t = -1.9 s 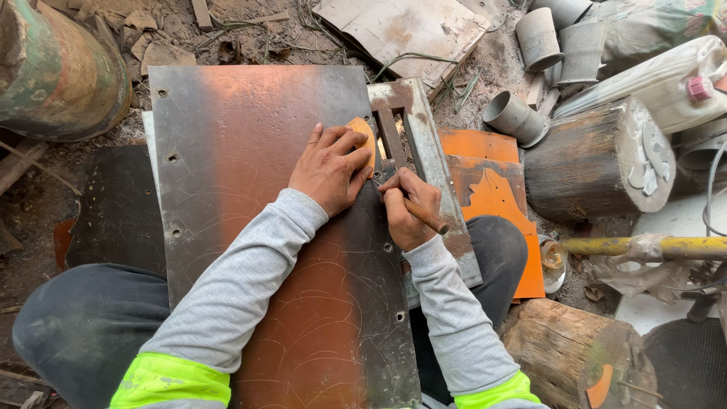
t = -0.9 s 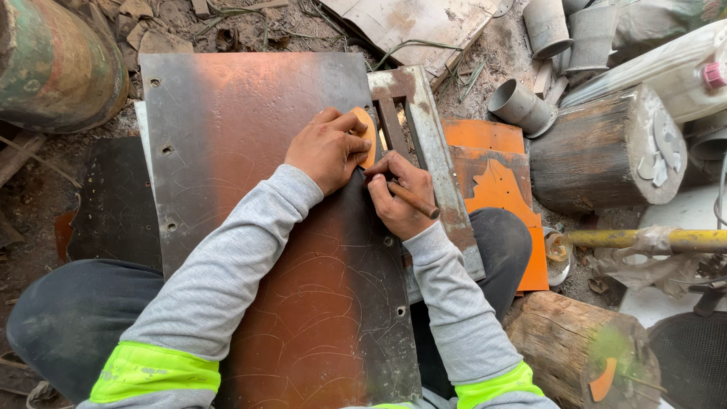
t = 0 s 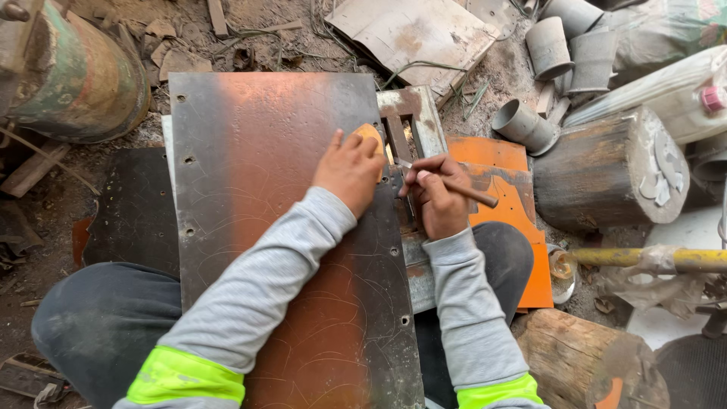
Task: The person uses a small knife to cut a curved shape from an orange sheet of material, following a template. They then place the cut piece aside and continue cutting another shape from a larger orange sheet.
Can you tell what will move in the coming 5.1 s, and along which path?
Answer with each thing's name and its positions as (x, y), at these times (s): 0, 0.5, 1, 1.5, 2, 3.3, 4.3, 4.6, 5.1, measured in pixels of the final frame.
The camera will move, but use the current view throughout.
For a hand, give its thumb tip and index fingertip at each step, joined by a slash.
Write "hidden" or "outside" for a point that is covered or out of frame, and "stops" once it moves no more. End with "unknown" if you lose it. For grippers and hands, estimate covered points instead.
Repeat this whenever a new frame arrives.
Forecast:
small curved orange template: (370, 141) (369, 141) (365, 141) (369, 141) (376, 151) (369, 136) (369, 154) (372, 139) (413, 79)
wooden-handled scribing knife: (452, 185) (390, 82) (382, 83) (445, 65) (423, 165) (389, 165) (401, 171) (385, 155) (430, 108)
left hand: (369, 172)/(375, 165) (377, 178)/(387, 163) (376, 179)/(388, 162) (377, 179)/(388, 162) (374, 176)/(362, 105) (372, 184)/(359, 116) (284, 110)/(273, 67) (198, 113)/(181, 87) (218, 121)/(200, 101)
right hand: (423, 173)/(414, 167) (368, 106)/(367, 111) (360, 109)/(361, 113) (412, 79)/(409, 84) (396, 157)/(394, 152) (371, 163)/(379, 170) (376, 152)/(396, 154) (372, 151)/(392, 131) (418, 95)/(419, 84)

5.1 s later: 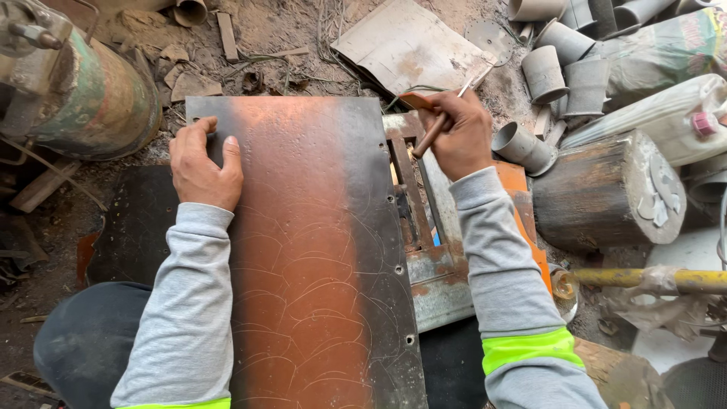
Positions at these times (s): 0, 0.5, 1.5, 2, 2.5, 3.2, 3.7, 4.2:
small curved orange template: (418, 101) (345, 122) stops
wooden-handled scribing knife: (435, 128) (368, 148) (366, 155) (367, 156) (366, 156) (367, 157) (377, 152) (369, 154)
left hand: (230, 141)/(213, 123) (288, 148)/(289, 131) (306, 126)/(332, 106) (302, 127)/(327, 100) (294, 115)/(312, 83) (303, 122)/(327, 104) stops
right hand: (424, 116)/(424, 106) (369, 139)/(360, 127) (357, 148)/(357, 135) (357, 149)/(359, 140) (358, 149)/(359, 136) (357, 150)/(359, 139) (379, 145)/(365, 130) (354, 151)/(358, 130)

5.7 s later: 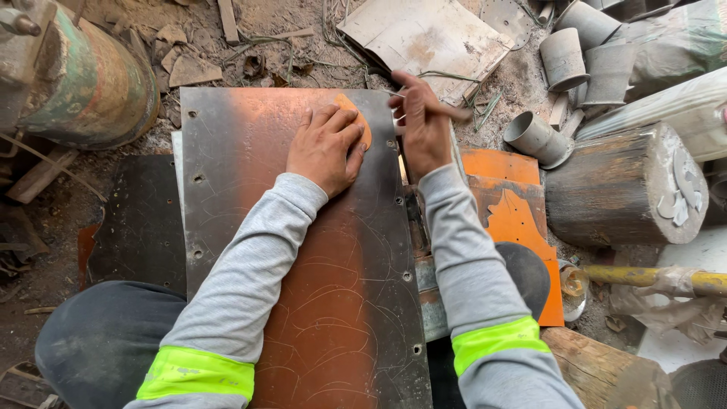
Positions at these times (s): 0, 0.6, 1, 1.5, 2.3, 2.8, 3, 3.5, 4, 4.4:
small curved orange template: (357, 118) (356, 119) (357, 120) (356, 118) (354, 120) (358, 130) (357, 129) (358, 129) (338, 104) (340, 108)
wooden-handled scribing knife: (437, 109) (399, 93) (396, 94) (407, 125) (402, 180) (403, 177) (391, 169) (408, 164) (438, 142) (349, 35)
left hand: (359, 148)/(359, 129) (362, 147)/(359, 131) (360, 148)/(358, 132) (361, 147)/(358, 131) (360, 146)/(354, 133) (348, 137)/(356, 128) (349, 137)/(357, 126) (352, 137)/(360, 130) (352, 145)/(359, 131) (355, 151)/(366, 127)
right hand: (413, 91)/(395, 82) (368, 89)/(360, 90) (362, 89)/(356, 94) (378, 113)/(376, 124) (382, 155)/(373, 159) (374, 161)/(365, 160) (361, 157)/(354, 155) (377, 151)/(374, 153) (403, 131)/(397, 124) (333, 68)/(337, 72)

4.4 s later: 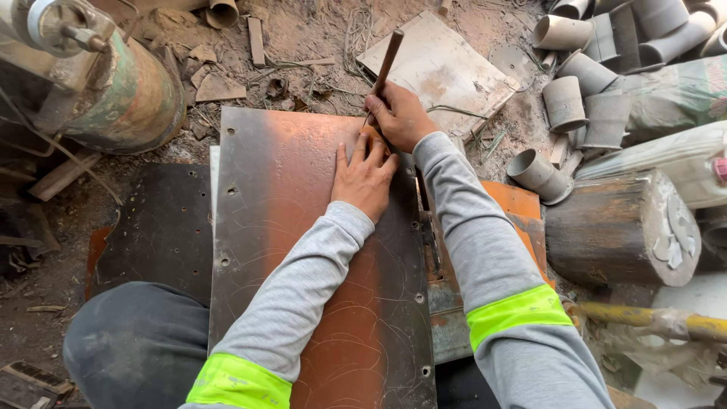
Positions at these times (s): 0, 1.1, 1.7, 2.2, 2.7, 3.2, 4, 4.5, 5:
small curved orange template: (371, 135) (369, 134) (370, 136) (373, 150) (367, 141) (364, 137) (368, 135) (380, 157) (401, 133)
wooden-handled scribing knife: (385, 70) (384, 77) (411, 79) (411, 163) (392, 171) (385, 156) (382, 156) (462, 162) (409, 141)
left hand: (382, 176)/(394, 154) (382, 176)/(392, 155) (382, 176)/(389, 157) (375, 170)/(356, 102) (367, 165)/(351, 107) (375, 176)/(350, 113) (370, 173)/(357, 115) (373, 149)/(358, 107) (337, 120)/(330, 100)
right hand: (368, 99)/(370, 103) (368, 102)/(371, 104) (385, 96)/(384, 102) (387, 147)/(386, 142) (370, 157)/(371, 147) (367, 147)/(369, 144) (365, 154)/(367, 161) (432, 130)/(424, 132) (398, 143)/(415, 118)

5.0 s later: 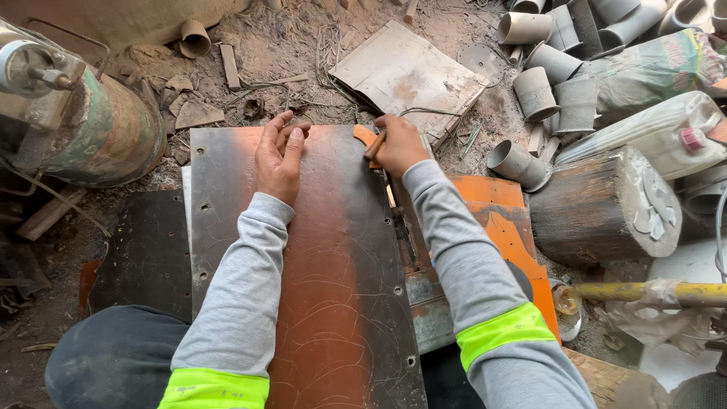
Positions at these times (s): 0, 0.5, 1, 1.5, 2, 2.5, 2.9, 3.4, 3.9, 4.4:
dark metal sheet with orange stripe: (299, 270) (299, 270) (299, 270) (299, 270) (299, 270) (299, 270) (299, 270) (299, 270) (299, 270) (294, 287)
small curved orange template: (367, 139) (373, 130) (371, 145) (370, 142) (369, 140) (368, 139) (368, 140) (368, 138) (387, 146) (415, 226)
wooden-handled scribing knife: (376, 145) (391, 163) (405, 169) (398, 177) (394, 176) (392, 178) (389, 180) (390, 177) (393, 162) (437, 229)
left hand: (298, 133)/(291, 115) (302, 133)/(300, 119) (335, 143)/(347, 130) (332, 144)/(346, 127) (331, 143)/(345, 125) (330, 143)/(345, 126) (328, 144)/(345, 128) (326, 143)/(342, 125) (323, 133)/(340, 118) (191, 271)/(160, 248)
right hand: (365, 149)/(379, 123) (384, 144)/(377, 130) (387, 167)/(389, 151) (388, 165)/(383, 156) (386, 162)/(382, 154) (379, 167)/(381, 157) (377, 169)/(380, 160) (376, 167)/(381, 156) (380, 157)/(391, 128) (419, 216)/(414, 212)

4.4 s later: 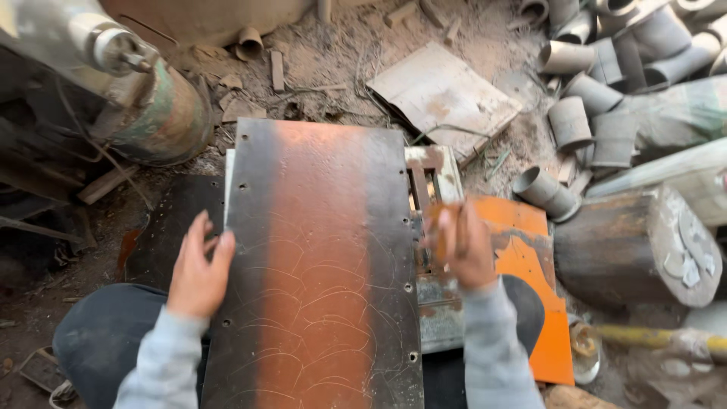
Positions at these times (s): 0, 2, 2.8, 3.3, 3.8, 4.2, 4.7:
dark metal sheet with orange stripe: (318, 270) outside (143, 299) (127, 279) (126, 263) (91, 265) (91, 265)
small curved orange template: (441, 224) (428, 290) (437, 292) (458, 298) (460, 296) (451, 302) (276, 286)
wooden-handled scribing knife: (462, 228) (465, 300) (465, 289) (474, 277) (475, 277) (472, 284) (307, 309)
left hand: (230, 240)/(206, 217) outside (112, 292)/(112, 295) (108, 286)/(111, 292) (112, 287)/(116, 294) (96, 270)/(97, 261) (232, 312)/(223, 275)
right hand: (446, 214)/(441, 211) (440, 282)/(434, 270) (445, 281)/(441, 270) (466, 283)/(462, 278) (461, 278)/(455, 286) (460, 289)/(455, 281) (286, 284)/(277, 260)

